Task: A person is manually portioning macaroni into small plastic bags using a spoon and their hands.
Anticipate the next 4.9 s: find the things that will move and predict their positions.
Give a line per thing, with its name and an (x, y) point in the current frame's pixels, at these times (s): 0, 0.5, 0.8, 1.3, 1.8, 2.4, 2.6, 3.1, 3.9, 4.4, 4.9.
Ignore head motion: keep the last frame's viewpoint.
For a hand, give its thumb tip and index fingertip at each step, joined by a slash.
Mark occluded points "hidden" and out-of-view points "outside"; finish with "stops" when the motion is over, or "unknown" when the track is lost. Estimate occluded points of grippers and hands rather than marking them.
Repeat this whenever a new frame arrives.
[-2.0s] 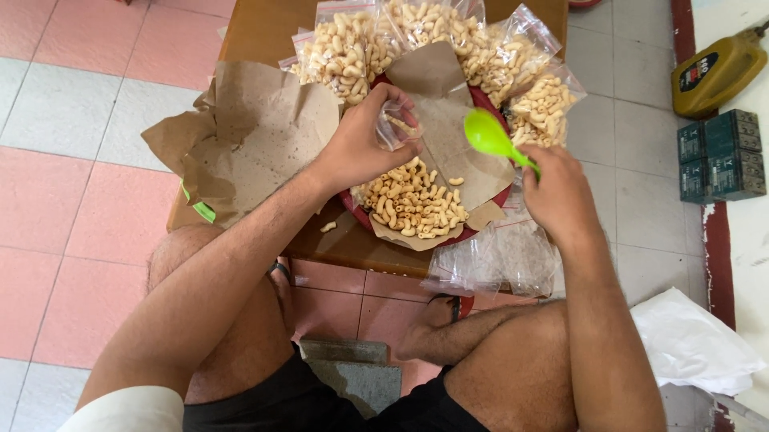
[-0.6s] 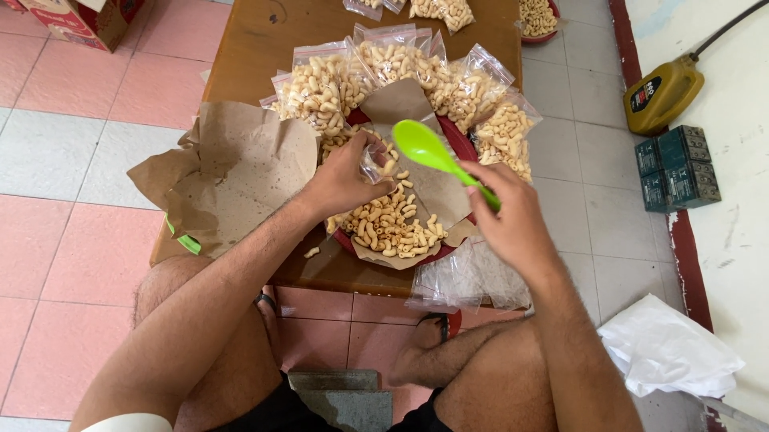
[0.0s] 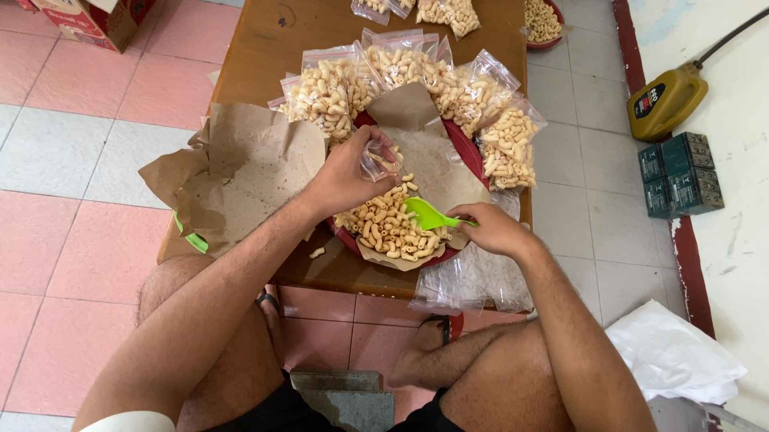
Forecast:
green plastic spoon: (433, 216) (454, 170) (435, 159) (450, 151) (419, 204) (442, 157) (427, 161) (452, 160) (430, 197) (359, 196) (422, 174)
small clear zip bag: (380, 161) (381, 165) (382, 164) (383, 160) (380, 161) (377, 164) (377, 165) (380, 164) (359, 145) (352, 128) (349, 126)
left hand: (397, 181)/(389, 148) (393, 187)/(385, 153) (396, 193)/(387, 157) (399, 186)/(392, 152) (395, 183)/(388, 150) (390, 191)/(380, 154) (398, 192)/(384, 153) (395, 187)/(387, 152) (381, 156)/(367, 129) (373, 138)/(359, 110) (372, 137)/(356, 108)
right hand: (460, 224)/(445, 218) (494, 198)/(479, 181) (472, 198)/(456, 171) (482, 188)/(470, 162) (446, 221)/(432, 210) (483, 194)/(467, 174) (467, 204)/(450, 179) (484, 193)/(474, 171) (460, 218)/(445, 198) (391, 216)/(370, 199) (445, 195)/(439, 174)

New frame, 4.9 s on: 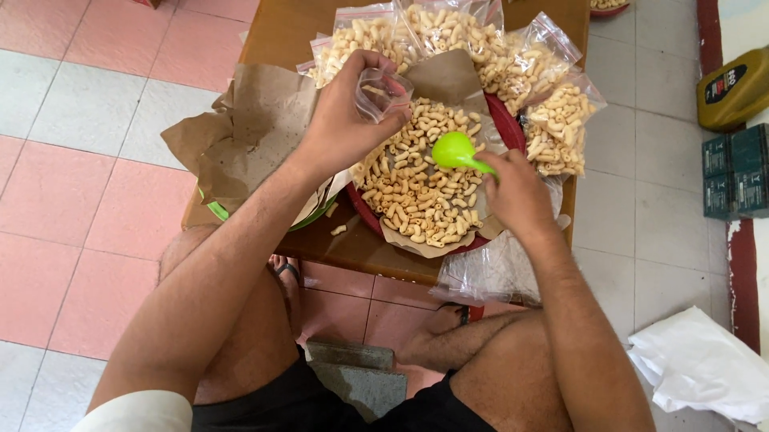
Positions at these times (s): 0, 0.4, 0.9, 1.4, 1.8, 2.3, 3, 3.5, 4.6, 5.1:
green plastic spoon: (458, 154) (490, 142) (480, 146) (472, 126) (509, 158) (481, 151) (519, 143) (454, 178) (498, 171) (462, 169)
small clear zip bag: (382, 96) (393, 112) (414, 138) (424, 138) (418, 133) (419, 138) (424, 141) (420, 138) (414, 139) (413, 139)
left hand: (406, 109)/(391, 75) (416, 129)/(404, 91) (428, 160)/(427, 120) (435, 163)/(431, 126) (432, 158)/(428, 116) (431, 162)/(428, 123) (436, 170)/(433, 127) (436, 161)/(427, 122) (425, 159)/(418, 120) (425, 163)/(419, 122)
right hand: (482, 179)/(476, 155) (506, 166)/(501, 155) (515, 179)/(496, 166) (515, 174)/(500, 146) (527, 194)/(518, 184) (519, 185)/(500, 173) (542, 180)/(532, 165) (482, 200)/(471, 186) (529, 195)/(520, 181) (498, 194)/(484, 180)

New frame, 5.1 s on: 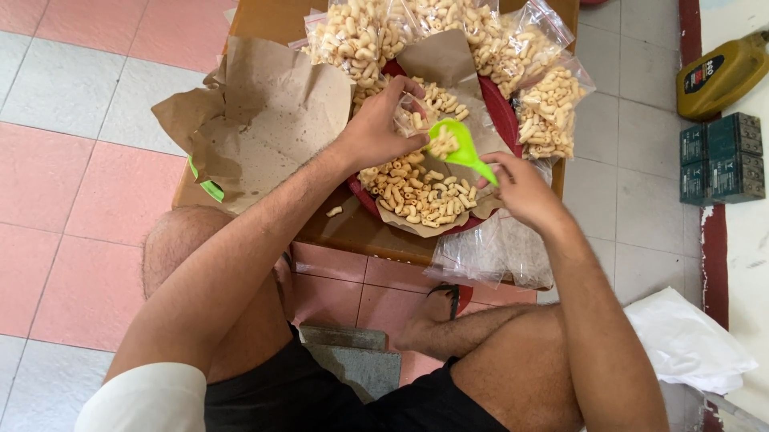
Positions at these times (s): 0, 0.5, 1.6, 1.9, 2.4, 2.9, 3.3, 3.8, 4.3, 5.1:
green plastic spoon: (459, 148) (477, 100) (460, 156) (488, 112) (503, 101) (441, 174) (459, 148) (474, 108) (469, 137) (479, 104)
small clear zip bag: (412, 116) (422, 120) (422, 118) (425, 126) (420, 125) (416, 129) (417, 124) (429, 129) (426, 128) (411, 123)
left hand: (424, 141)/(419, 99) (432, 153)/(426, 105) (428, 140)/(435, 100) (437, 152)/(431, 108) (433, 145)/(426, 98) (419, 151)/(418, 122) (423, 154)/(417, 105) (429, 157)/(430, 106) (422, 152)/(429, 108) (420, 150)/(418, 113)
right hand: (495, 172)/(480, 160) (517, 154)/(505, 122) (496, 177)/(479, 168) (522, 159)/(507, 137) (536, 148)/(530, 118) (476, 196)/(457, 186) (501, 174)/(482, 163) (515, 158)/(502, 131) (496, 180)/(486, 153) (519, 152)/(501, 128)

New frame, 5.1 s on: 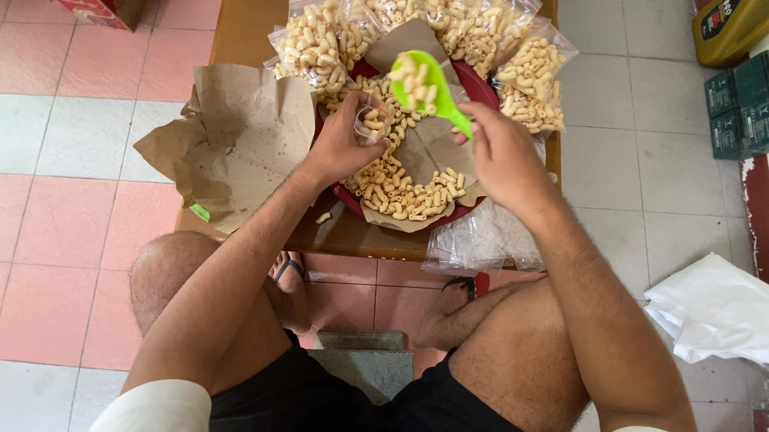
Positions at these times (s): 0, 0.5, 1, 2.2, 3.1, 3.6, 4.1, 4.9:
green plastic spoon: (430, 91) (438, 94) (495, 111) (448, 130) (479, 114) (462, 155) stops
small clear zip bag: (373, 121) (376, 121) (378, 108) (381, 123) (385, 116) (394, 141) (406, 124) (397, 123)
left hand: (385, 146)/(379, 110) (388, 143)/(377, 88) (391, 121)/(380, 83) (394, 148)/(384, 113) (394, 132)/(361, 63) (398, 133)/(402, 62) (427, 136)/(412, 67) (408, 146)/(401, 95)
right hand: (476, 133)/(457, 112) (479, 133)/(460, 110) (504, 143)/(498, 118) (466, 150)/(449, 142) (500, 145)/(487, 126) (508, 171)/(512, 154) (393, 170)/(396, 137) (384, 161)/(390, 146)

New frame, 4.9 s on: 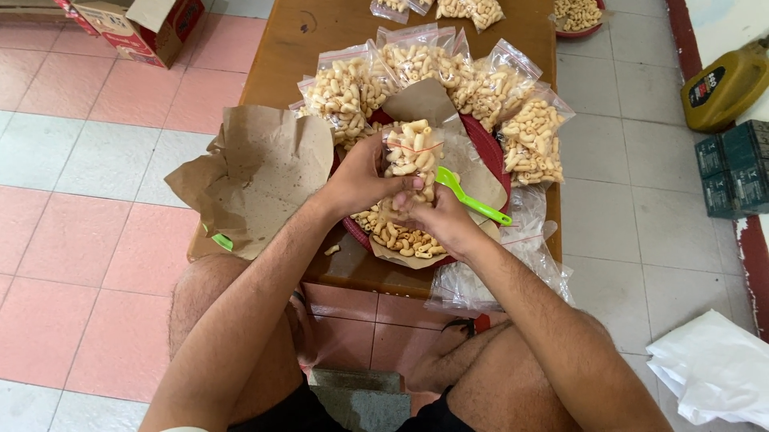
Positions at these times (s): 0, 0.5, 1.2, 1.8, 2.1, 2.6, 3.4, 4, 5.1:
small clear zip bag: (410, 168) (419, 170) (418, 173) (416, 189) (412, 190) (408, 193) (411, 189) (408, 192) (398, 186)
left hand: (420, 189)/(416, 143) (433, 202)/(428, 156) (431, 173)/(427, 163) (433, 164)/(430, 163) (432, 168)/(428, 160) (424, 161)/(422, 157) (411, 160)/(418, 155) (410, 154)/(412, 176) (403, 157)/(405, 153)
right hand: (396, 201)/(401, 188) (402, 204)/(408, 185) (406, 203)/(407, 197) (424, 181)/(407, 198) (416, 175)/(401, 197) (417, 177)/(405, 189) (425, 154)/(418, 177) (425, 158)/(421, 165) (415, 163)/(423, 151)

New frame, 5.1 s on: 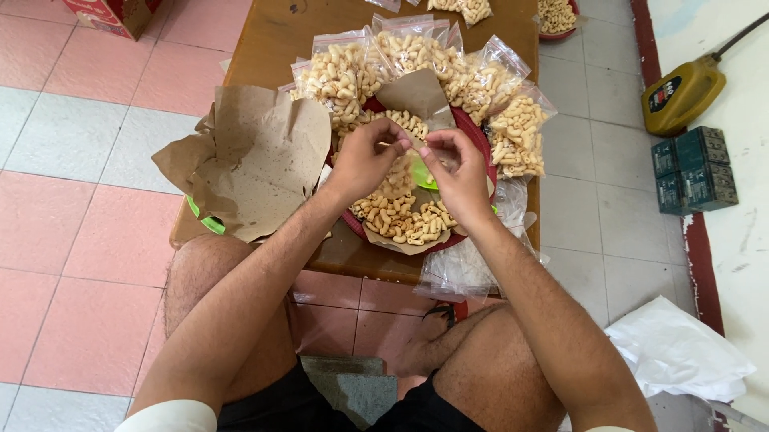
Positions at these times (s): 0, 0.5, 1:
left hand: (406, 144)/(408, 140) (420, 151)/(419, 145) (418, 152)/(420, 154)

